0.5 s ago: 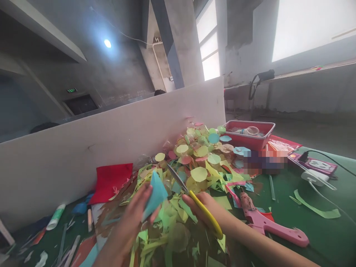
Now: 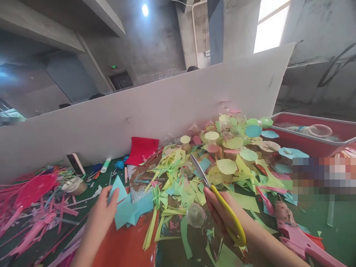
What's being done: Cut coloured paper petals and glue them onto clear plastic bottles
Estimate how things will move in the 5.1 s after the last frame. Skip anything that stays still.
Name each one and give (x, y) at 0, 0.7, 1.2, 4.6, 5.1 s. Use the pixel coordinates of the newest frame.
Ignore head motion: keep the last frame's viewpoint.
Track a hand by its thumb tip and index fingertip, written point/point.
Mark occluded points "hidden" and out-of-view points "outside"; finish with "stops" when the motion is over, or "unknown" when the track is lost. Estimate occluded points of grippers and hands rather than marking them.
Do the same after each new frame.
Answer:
scissors with yellow and red handles: (214, 193) (208, 196) (205, 197) hidden (214, 211)
light blue paper square: (118, 190) (126, 212) (131, 206) hidden (195, 180)
left hand: (120, 190)/(117, 191) (118, 215)/(117, 211) (131, 212)/(126, 204) unknown
right hand: (202, 189)/(214, 215) (202, 192)/(215, 218) (200, 193)/(212, 215) (212, 182)/(207, 175) (213, 193)/(200, 182)

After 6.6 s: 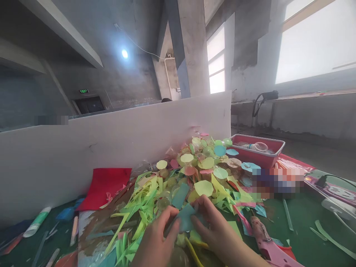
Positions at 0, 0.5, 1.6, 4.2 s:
light blue paper square: (186, 217) (191, 223) (193, 225) (187, 197)
left hand: (182, 217)/(181, 225) (186, 222)/(187, 229) (185, 221)/(186, 227) (185, 210)/(178, 220)
right hand: (192, 217)/(196, 214) (190, 211)/(200, 225) (191, 211)/(200, 225) (200, 192)/(204, 203)

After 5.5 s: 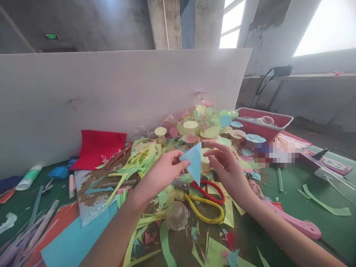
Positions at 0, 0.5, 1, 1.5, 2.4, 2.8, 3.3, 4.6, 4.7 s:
light blue paper square: (194, 160) (195, 155) (198, 158) (196, 159) (196, 155) (194, 156) (195, 158) (203, 164) (203, 165)
left hand: (191, 160)/(189, 165) (196, 162)/(193, 166) (194, 157)/(194, 167) (194, 160)/(194, 156) (192, 156)/(191, 160) (191, 158)/(191, 162) (191, 160)/(193, 162) (200, 170)/(194, 180) (200, 172)/(196, 181)
right hand: (210, 156)/(208, 147) (203, 172)/(192, 161) (214, 172)/(199, 158) (208, 163)/(199, 162) (204, 161)/(199, 166) (202, 163)/(198, 165) (204, 159)/(199, 167) (207, 157)/(207, 167) (207, 157)/(206, 167)

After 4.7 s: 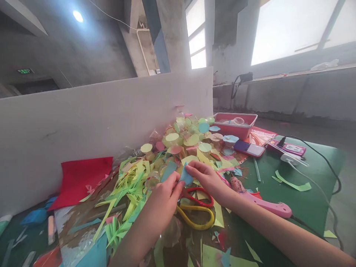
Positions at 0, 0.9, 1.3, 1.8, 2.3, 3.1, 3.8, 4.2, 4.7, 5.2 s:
scissors with yellow and red handles: (191, 208) (191, 208) (191, 208) (191, 208) (182, 204) (184, 174) (185, 177) (182, 183) stops
light blue paper square: (185, 174) (183, 167) (180, 168) (177, 169) (158, 159) (137, 148) (146, 155) (151, 156) (151, 155) (156, 157)
left hand: (184, 182)/(181, 192) (181, 175)/(181, 183) (180, 172)/(178, 179) (176, 176)/(175, 181) (159, 167)/(157, 167) (142, 159)/(139, 158) (152, 162)/(148, 164) (157, 164)/(152, 167) (157, 164)/(153, 168) (163, 166)/(158, 170)
right hand: (186, 166)/(189, 176) (183, 178)/(184, 185) (184, 173)/(184, 185) (183, 171)/(186, 185) (189, 213)/(190, 197) (178, 185)/(187, 181) (176, 182)/(180, 189) (172, 195)/(184, 199) (172, 195)/(184, 200) (173, 192)/(185, 195)

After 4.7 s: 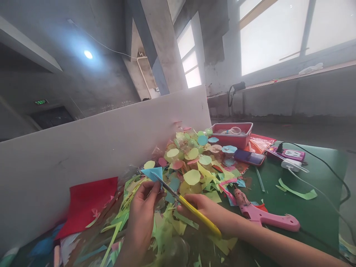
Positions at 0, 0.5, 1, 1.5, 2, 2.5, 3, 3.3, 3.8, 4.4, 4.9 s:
scissors with yellow and red handles: (182, 200) (184, 200) (185, 201) (185, 202) (185, 202) (185, 201) (185, 200) (185, 202) (185, 201) (185, 202) (197, 179)
light blue paper square: (154, 174) (159, 176) (163, 177) (167, 180) (167, 182) (168, 184) (169, 184) (169, 183) (169, 183) (166, 192) hidden
left hand: (160, 182)/(156, 186) (165, 184)/(161, 188) (167, 187)/(164, 196) (168, 185)/(165, 195) (168, 185)/(163, 190) (164, 184)/(163, 187) (165, 185)/(162, 186) (163, 185)/(162, 186) (166, 185)/(163, 187) (163, 186)/(159, 194) (165, 186)/(158, 176)
right hand: (175, 214)/(188, 218) (176, 210)/(188, 213) (177, 209)/(189, 214) (177, 214)/(186, 212) (177, 210)/(187, 212) (178, 210)/(191, 214) (177, 213)/(189, 214) (176, 213)/(191, 214) (177, 208)/(193, 214) (176, 211)/(196, 214) (187, 176)/(192, 196)

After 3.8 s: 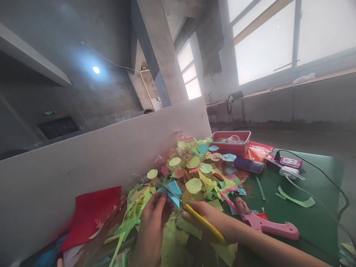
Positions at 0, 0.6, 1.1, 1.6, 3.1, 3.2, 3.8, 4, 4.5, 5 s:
scissors with yellow and red handles: (188, 208) (188, 210) (198, 187) hidden (199, 187) (199, 187) (191, 202) (190, 205) (187, 215) (194, 214)
light blue paper square: (173, 191) (170, 200) hidden hidden hidden hidden (153, 195) (149, 195) (152, 195) (167, 206)
left hand: (170, 193)/(167, 195) (167, 194)/(164, 202) (169, 194)/(162, 184) (183, 210)/(187, 208) (182, 209)/(185, 213) (181, 208)/(184, 212) (152, 195)/(147, 195) (146, 195)/(143, 194) (150, 195)/(147, 202) (167, 198)/(158, 213)
right hand: (181, 216)/(196, 222) (180, 218)/(199, 222) (189, 184)/(195, 204) unknown

